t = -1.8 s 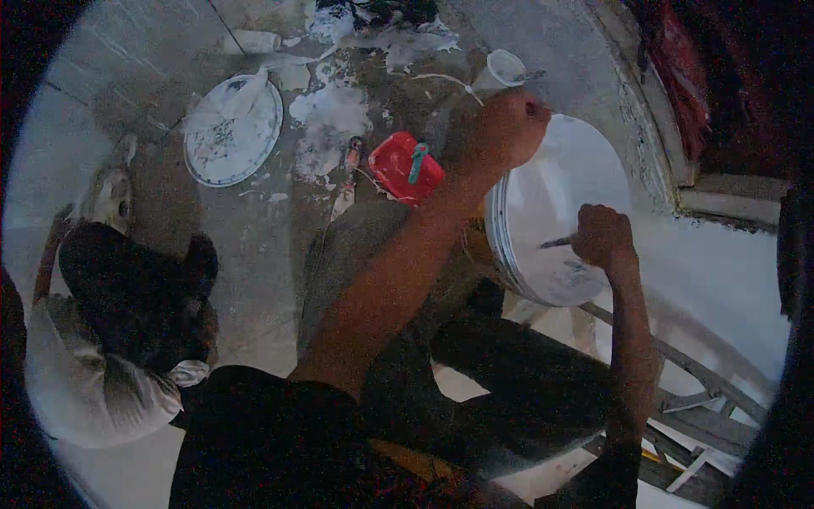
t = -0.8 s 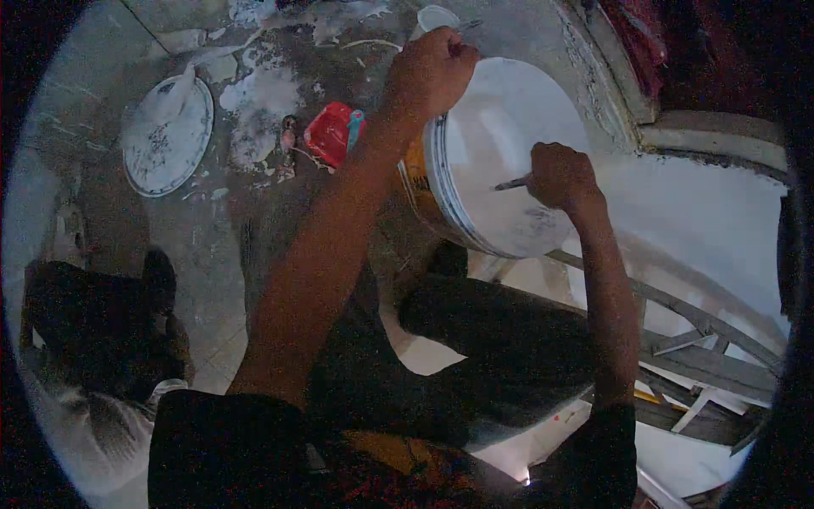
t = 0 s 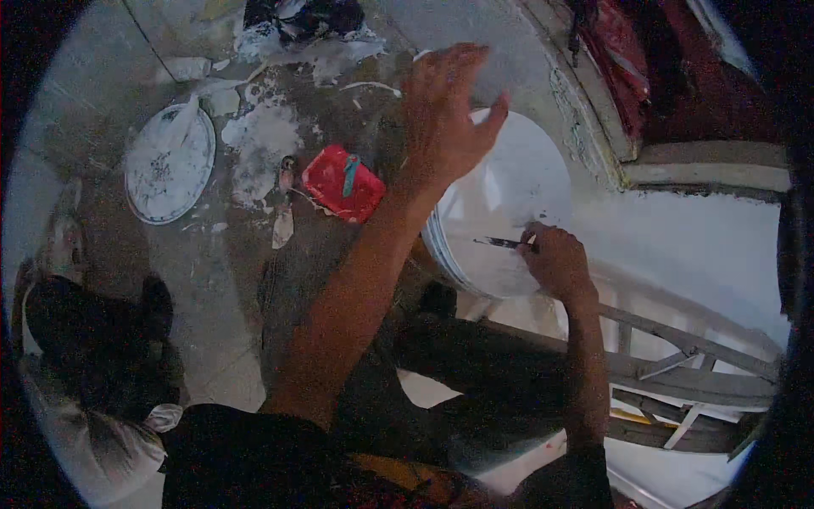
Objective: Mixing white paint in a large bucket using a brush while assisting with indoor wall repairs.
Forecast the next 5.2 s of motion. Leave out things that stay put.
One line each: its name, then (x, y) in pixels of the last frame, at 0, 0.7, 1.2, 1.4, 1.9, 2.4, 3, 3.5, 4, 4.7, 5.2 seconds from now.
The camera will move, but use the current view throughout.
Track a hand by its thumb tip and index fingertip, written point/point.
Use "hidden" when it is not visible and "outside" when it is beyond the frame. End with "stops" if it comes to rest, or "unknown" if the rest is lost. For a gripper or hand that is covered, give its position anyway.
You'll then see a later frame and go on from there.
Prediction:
dark-handled paint brush: (501, 242) (510, 236) (510, 237) (506, 229) (504, 237) (495, 226) (504, 212) (514, 227) (501, 212) (502, 194) (505, 198)
left hand: (499, 92)/(484, 54) (463, 75)/(464, 85) (458, 80)/(465, 93) (448, 77)/(455, 89) (448, 69)/(454, 85) (435, 72)/(443, 84) (446, 71)/(453, 91) (461, 88)/(458, 95) (434, 86)/(440, 95) (425, 77)/(434, 86) (443, 81)/(446, 87)
right hand: (525, 248)/(532, 242) (535, 243)/(539, 231) (539, 245)/(541, 229) (532, 235)/(532, 219) (529, 241)/(531, 230) (529, 230)/(537, 221) (541, 223)/(542, 209) (546, 234)/(543, 221) (534, 224)/(536, 214) (524, 207)/(529, 203) (531, 211)/(536, 204)

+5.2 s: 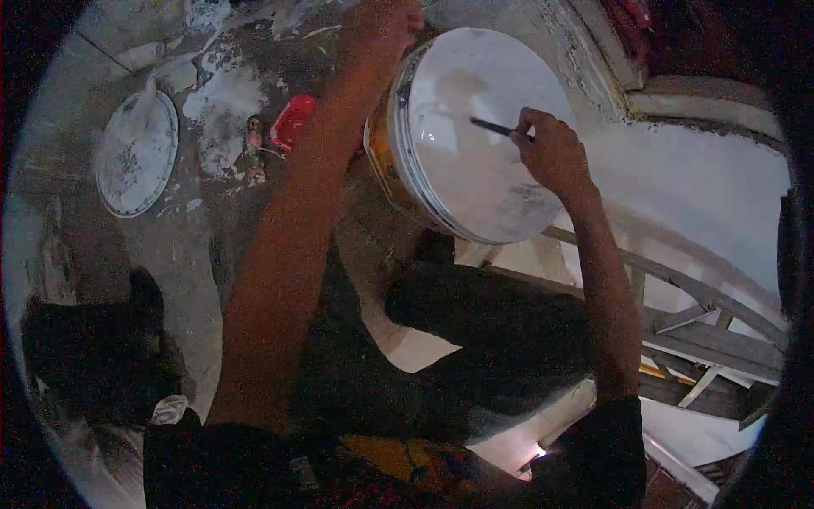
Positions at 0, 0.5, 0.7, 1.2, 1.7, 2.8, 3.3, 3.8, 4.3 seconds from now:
dark-handled paint brush: (492, 127) (483, 132) (509, 153) (505, 138) (510, 131) (502, 156) (497, 160) (508, 148) (508, 155)
left hand: (403, 5)/(409, 12) outside/(409, 13) outside/(396, 4) outside/(402, 8) (422, 1)/(426, 15) outside/(406, 4) (421, 8)/(418, 14) (408, 6)/(406, 11) (419, 14)/(417, 9)

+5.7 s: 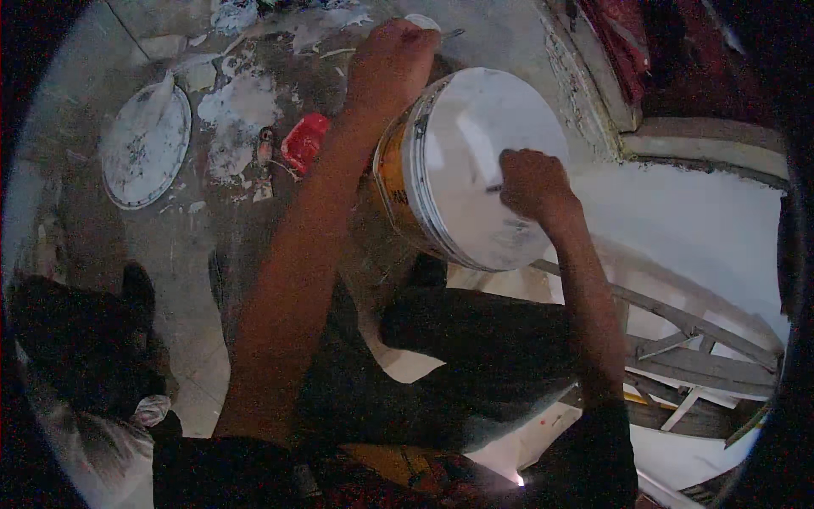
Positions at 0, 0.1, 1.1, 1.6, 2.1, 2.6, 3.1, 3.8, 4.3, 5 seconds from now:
dark-handled paint brush: (493, 188) (468, 195) (473, 167) (482, 148) (490, 146) (507, 159) (513, 158) (523, 161) (513, 163) (498, 178)
left hand: (435, 45)/(431, 37) (442, 48)/(432, 37) (451, 52)/(439, 52) (455, 46)/(450, 54) (450, 53)/(436, 60) (454, 58)/(437, 63) (450, 58)/(434, 68) (459, 57)/(441, 64) (453, 57)/(434, 61) (444, 65)/(431, 67)
right hand: (510, 179)/(514, 169) (497, 181)/(501, 171) (506, 166)/(510, 157) (514, 156)/(520, 154) (521, 152)/(527, 150) (528, 166)/(533, 164) (535, 163)/(545, 162) (555, 164)/(558, 154) (545, 162)/(548, 153) (527, 172)/(527, 159)

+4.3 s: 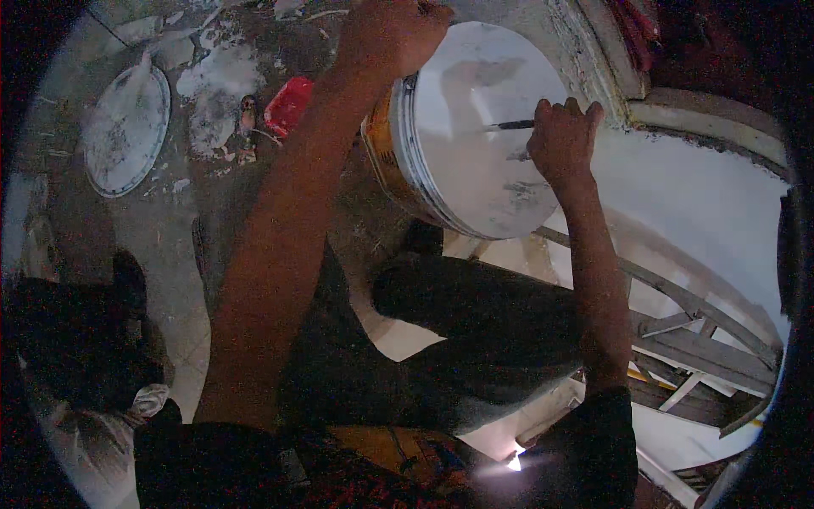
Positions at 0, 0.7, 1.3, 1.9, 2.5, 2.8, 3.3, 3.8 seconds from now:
dark-handled paint brush: (511, 125) (495, 141) (496, 169) (471, 155) (496, 151) (511, 131) (502, 133) (484, 148)
left hand: (443, 11)/(423, 16) (434, 20)/(420, 24) (448, 18)/(434, 20) (456, 11)/(439, 9) (461, 12)/(444, 7) (455, 7)/outside (435, 3)/(419, 1) (427, 7)/(411, 11)
right hand: (546, 125)/(550, 115) (526, 135)/(527, 122) (513, 162)/(521, 154) (490, 155)/(506, 141) (519, 156)/(534, 149) (532, 139)/(547, 135) (527, 136)/(542, 131) (507, 139)/(529, 136)

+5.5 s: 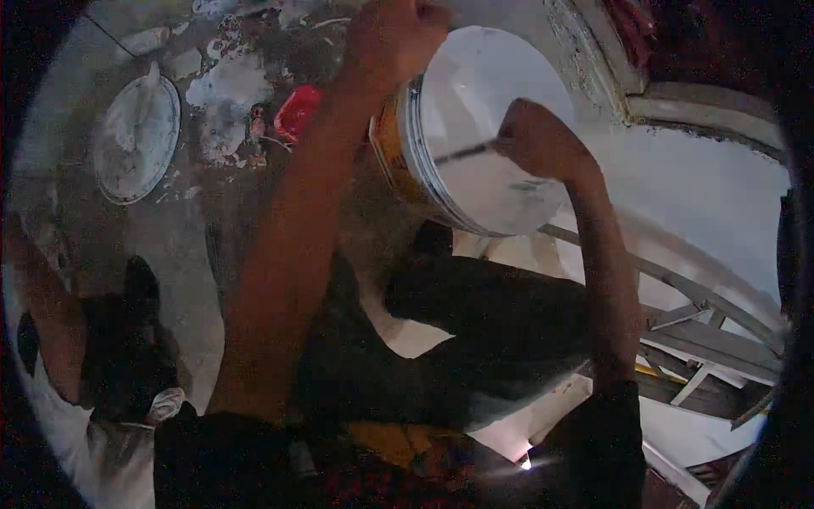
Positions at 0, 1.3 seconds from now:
dark-handled paint brush: (464, 153) (510, 153)
right hand: (503, 134)/(516, 124) (525, 150)/(539, 132)

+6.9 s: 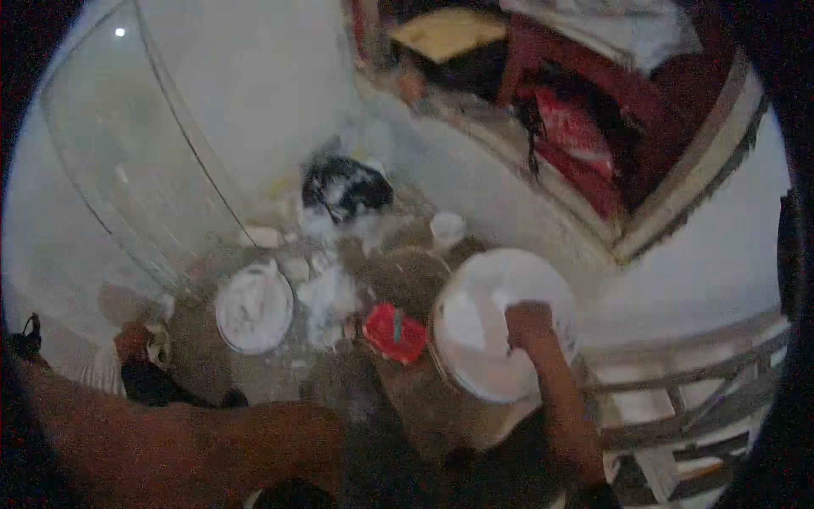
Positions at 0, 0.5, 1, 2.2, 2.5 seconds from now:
dark-handled paint brush: (510, 350) (512, 327) (512, 320) (520, 325) (491, 346)
right hand: (515, 335)/(516, 327) (532, 314)/(539, 300) (525, 310)/(534, 295) (528, 304)/(533, 292) (508, 321)/(511, 311)

